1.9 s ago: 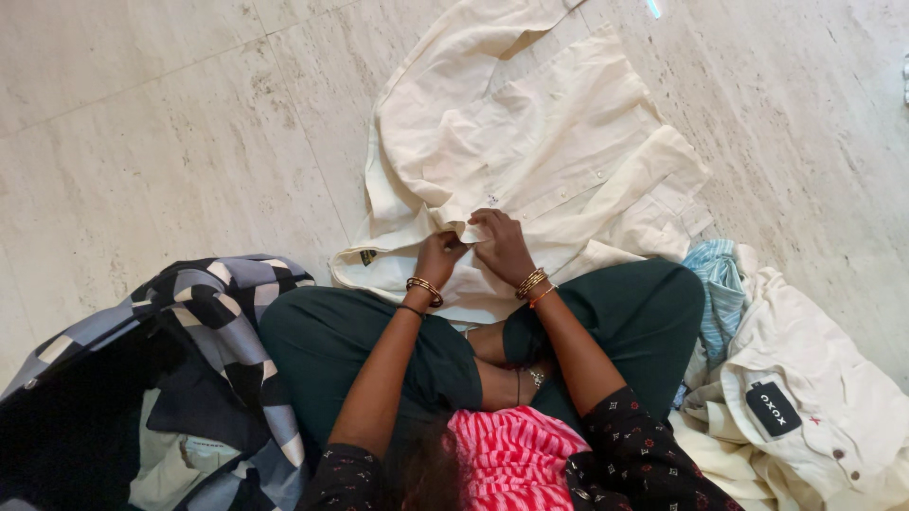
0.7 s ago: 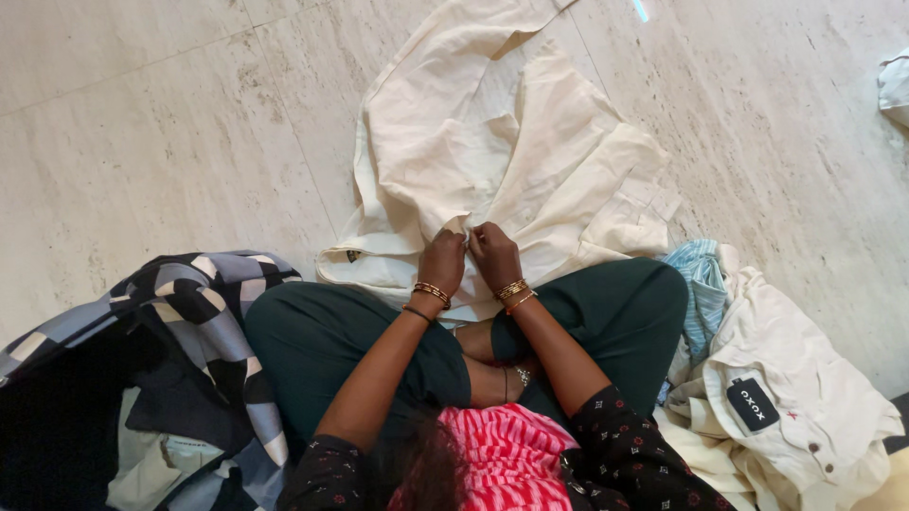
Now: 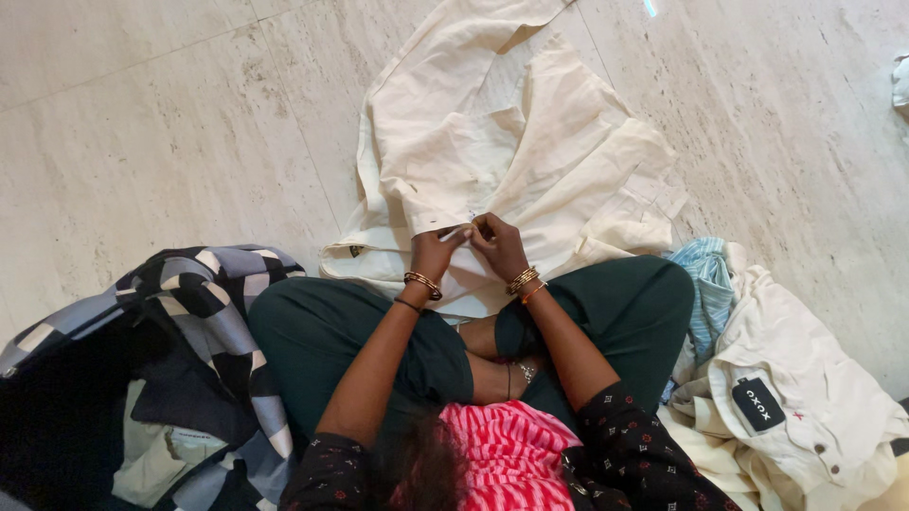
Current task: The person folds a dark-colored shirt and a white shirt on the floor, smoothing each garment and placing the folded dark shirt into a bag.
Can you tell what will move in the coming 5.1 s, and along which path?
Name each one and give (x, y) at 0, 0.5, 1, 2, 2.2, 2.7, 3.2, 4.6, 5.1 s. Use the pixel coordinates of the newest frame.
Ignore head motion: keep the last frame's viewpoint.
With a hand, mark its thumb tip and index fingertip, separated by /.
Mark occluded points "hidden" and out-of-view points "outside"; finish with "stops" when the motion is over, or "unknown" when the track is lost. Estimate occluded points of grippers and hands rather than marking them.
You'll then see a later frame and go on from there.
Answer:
cream white button-up shirt: (497, 168) (504, 164) (502, 164) (497, 179) (504, 183) (492, 182) (480, 188) (488, 176) (487, 181)
left hand: (469, 231)/(462, 225) (469, 234)/(456, 230) (467, 230)/(462, 225) (442, 204)/(458, 210) (461, 211)/(462, 205) (475, 224)/(473, 218) (473, 225)/(464, 212) (465, 222)/(459, 218) (462, 203)/(456, 219)
right hand: (470, 230)/(477, 226) (474, 231)/(481, 228) (473, 226)/(475, 227) (538, 232)/(530, 215) (552, 217)/(549, 206) (487, 218)/(487, 212) (484, 217)/(484, 212) (528, 210)/(551, 169) (531, 241)/(546, 228)

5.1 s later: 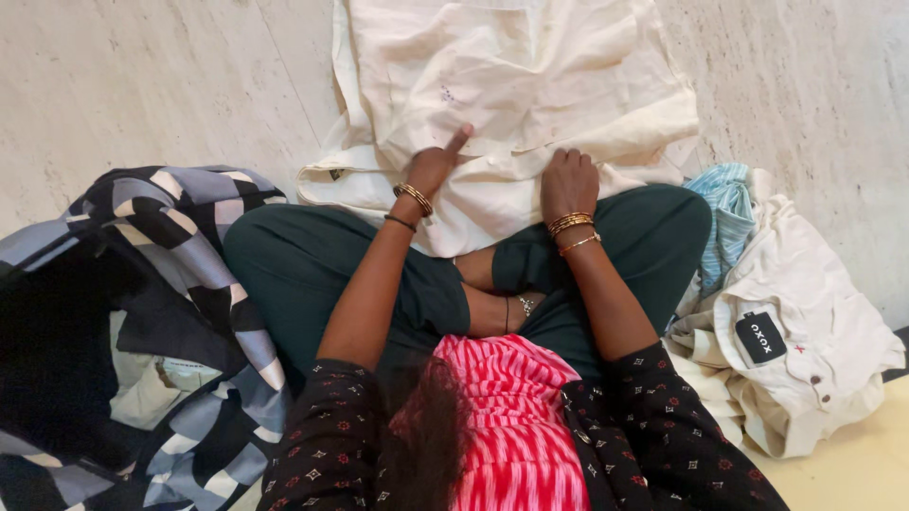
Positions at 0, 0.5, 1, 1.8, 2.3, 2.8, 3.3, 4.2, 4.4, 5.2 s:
cream white button-up shirt: (497, 102) (491, 110) (491, 108) (491, 116) (490, 114) (511, 116) stops
left hand: (469, 128)/(462, 147) (484, 177)/(470, 169) (494, 164)/(485, 170) (486, 174)/(484, 168) (505, 207)/(508, 200) (522, 200)/(521, 164) (525, 164)/(525, 159) (521, 157)/(527, 151) (529, 160)/(533, 158) (528, 164)/(522, 159)
right hand: (544, 172)/(561, 158) (520, 148)/(525, 148) (496, 164)/(502, 159) (489, 172)/(502, 165) (550, 129)/(546, 118) (592, 179)/(589, 161) (581, 178)/(589, 181) (540, 161)/(544, 145) (539, 158)/(549, 149) (536, 166)/(546, 166)

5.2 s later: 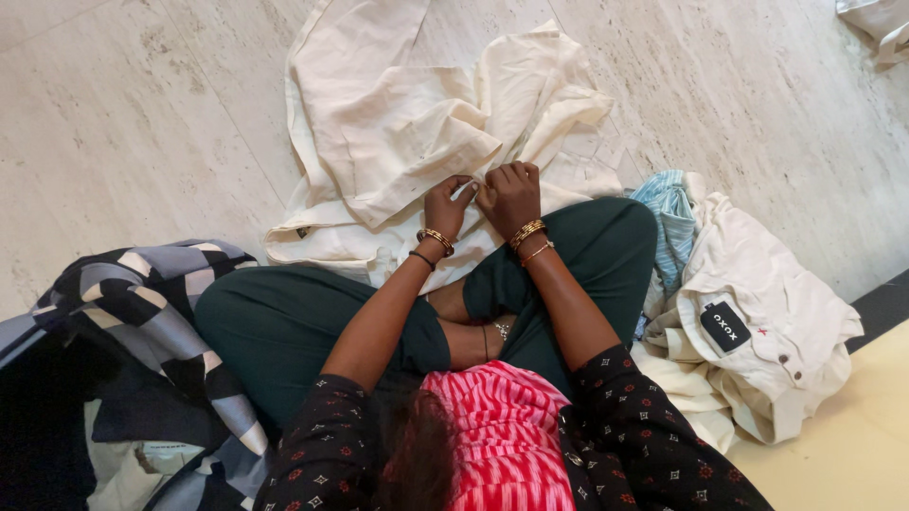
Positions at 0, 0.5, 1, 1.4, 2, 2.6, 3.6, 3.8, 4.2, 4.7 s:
cream white button-up shirt: (447, 145) (448, 145) (448, 145) (442, 148) (437, 160) (441, 157) (434, 192) (444, 191) (446, 191) (447, 177)
left hand: (475, 185)/(469, 181) (474, 185)/(473, 182) (487, 191)/(481, 187) (471, 187)/(462, 194) (370, 265)/(358, 216) (353, 258)/(349, 246) (342, 246)/(331, 226) (352, 240)/(351, 223) (370, 226)/(355, 218) (329, 206)/(331, 203)
right hand: (481, 187)/(490, 185) (485, 178)/(491, 178) (501, 169)/(496, 158) (473, 201)/(470, 182) (491, 182)/(492, 175) (528, 160)/(521, 151) (523, 170)/(529, 169) (563, 131)/(572, 125) (506, 162)/(505, 143) (425, 213)/(432, 199)

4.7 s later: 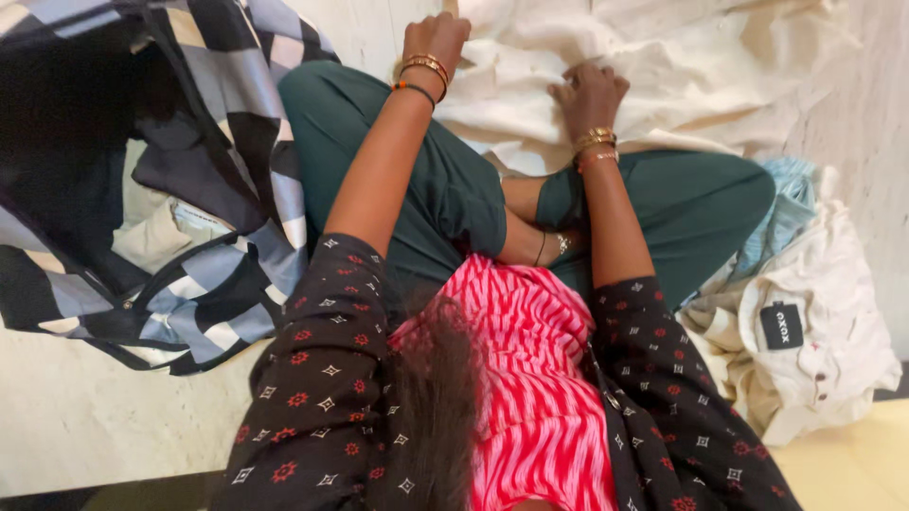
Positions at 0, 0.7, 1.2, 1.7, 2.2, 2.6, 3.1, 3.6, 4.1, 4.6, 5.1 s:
cream white button-up shirt: (596, 57) (612, 67) (628, 66) (627, 61) (627, 57) (646, 35) (641, 34) (632, 36) (640, 18) (639, 27) (633, 27)
left hand: (449, 35)/(454, 32) (500, 26)/(514, 10) (504, 16)/(494, 15) (524, 21)/(511, 16) (527, 31)/(520, 22) (525, 47)/(519, 44) (527, 46)/(521, 38) (523, 46)/(514, 40) (522, 62)/(516, 51) stops
right hand: (552, 88)/(569, 75) (532, 83)/(526, 67) (513, 80)/(516, 67) (521, 66)/(522, 57) (512, 73)/(514, 50) (525, 89)/(540, 74) (526, 84)/(532, 71) (524, 83)/(529, 75) (523, 91)/(523, 72) (526, 88)/(533, 74) (538, 78)/(543, 66)

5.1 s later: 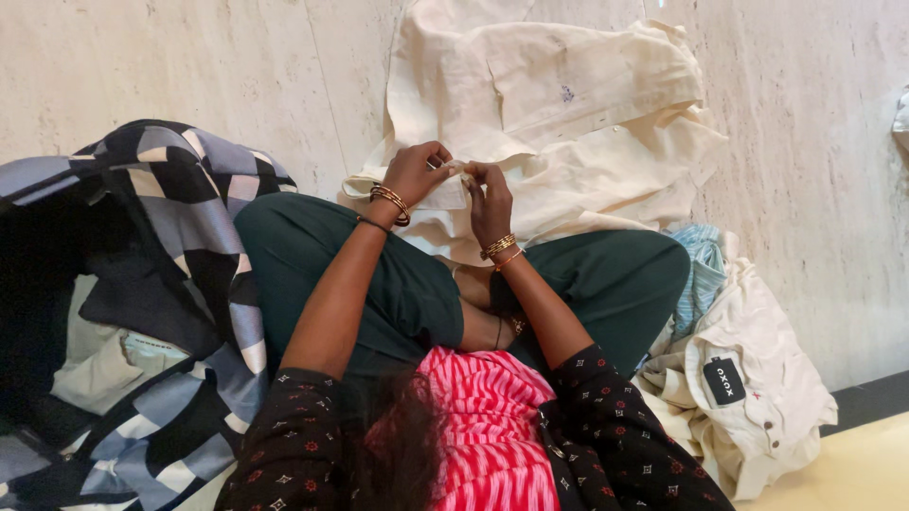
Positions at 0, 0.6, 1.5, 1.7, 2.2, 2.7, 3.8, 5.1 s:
right hand: (469, 179)/(472, 170) (465, 182)/(472, 174) (452, 195)/(456, 187) (449, 195)/(454, 188) (462, 180)/(466, 172) (470, 177)/(475, 175) (465, 180)/(476, 172) (460, 173)/(467, 169)

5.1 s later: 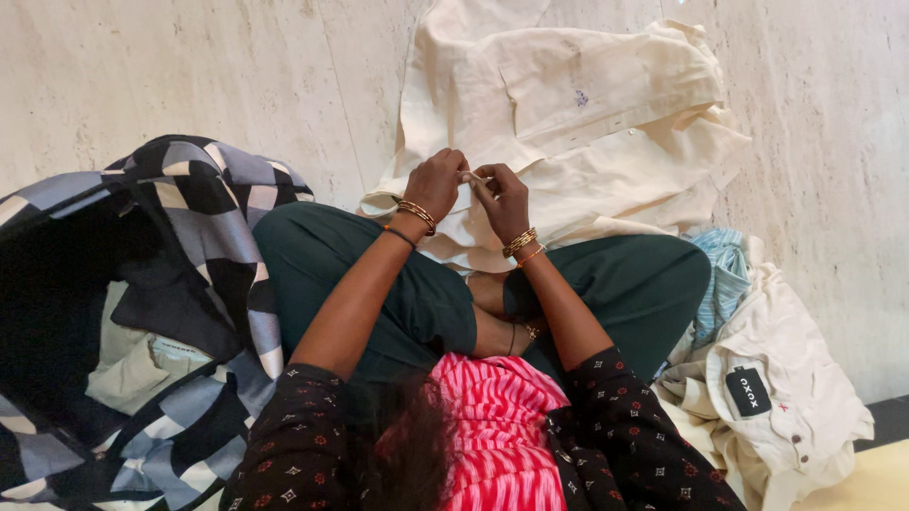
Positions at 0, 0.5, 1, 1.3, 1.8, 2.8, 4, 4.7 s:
left hand: (466, 173)/(460, 172) (468, 179)/(460, 176) (465, 177)/(458, 174) (468, 180)/(458, 178) (462, 177)/(453, 176) (460, 168)/(444, 160) (427, 157)/(445, 139) (471, 153)/(465, 148)
right hand: (471, 181)/(478, 176) (469, 179)/(476, 179) (467, 179)/(470, 177) (468, 179)/(474, 179) (466, 181)/(473, 177) (465, 176)/(498, 163) (543, 184)/(570, 162) (470, 183)/(474, 169)

